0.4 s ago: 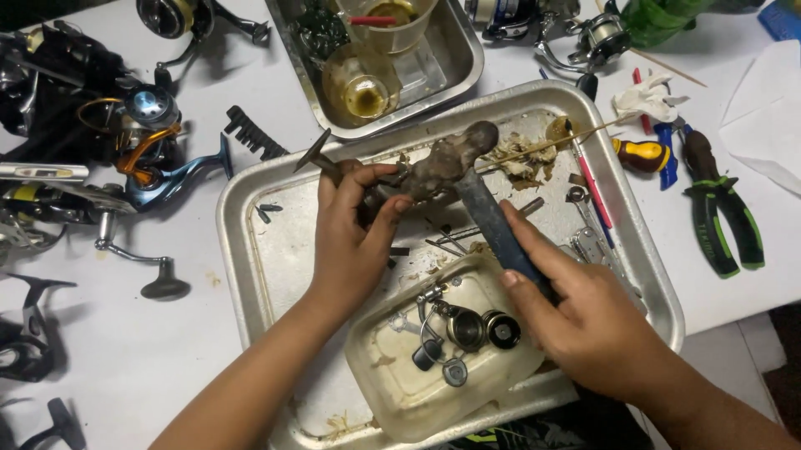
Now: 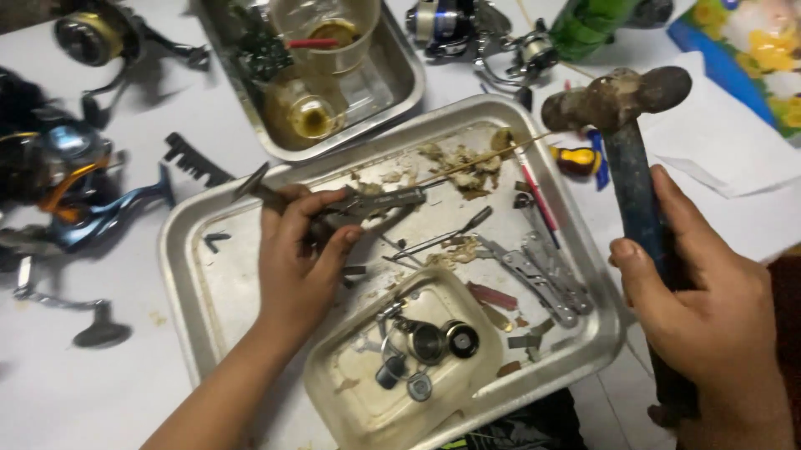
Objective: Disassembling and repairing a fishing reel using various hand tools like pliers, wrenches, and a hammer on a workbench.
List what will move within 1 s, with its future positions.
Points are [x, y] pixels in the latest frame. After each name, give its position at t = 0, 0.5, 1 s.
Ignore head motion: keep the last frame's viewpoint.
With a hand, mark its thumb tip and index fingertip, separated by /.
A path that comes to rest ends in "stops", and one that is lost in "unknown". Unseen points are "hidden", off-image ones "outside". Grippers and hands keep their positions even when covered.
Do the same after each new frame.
ball-peen hammer with blue handle: [640, 212] [697, 154] [651, 164]
left hand: [354, 227]/[339, 196] [347, 236]/[329, 203] [363, 244]/[345, 203]
right hand: [625, 245]/[662, 174] [683, 181]/[694, 135] [551, 182]/[553, 146]

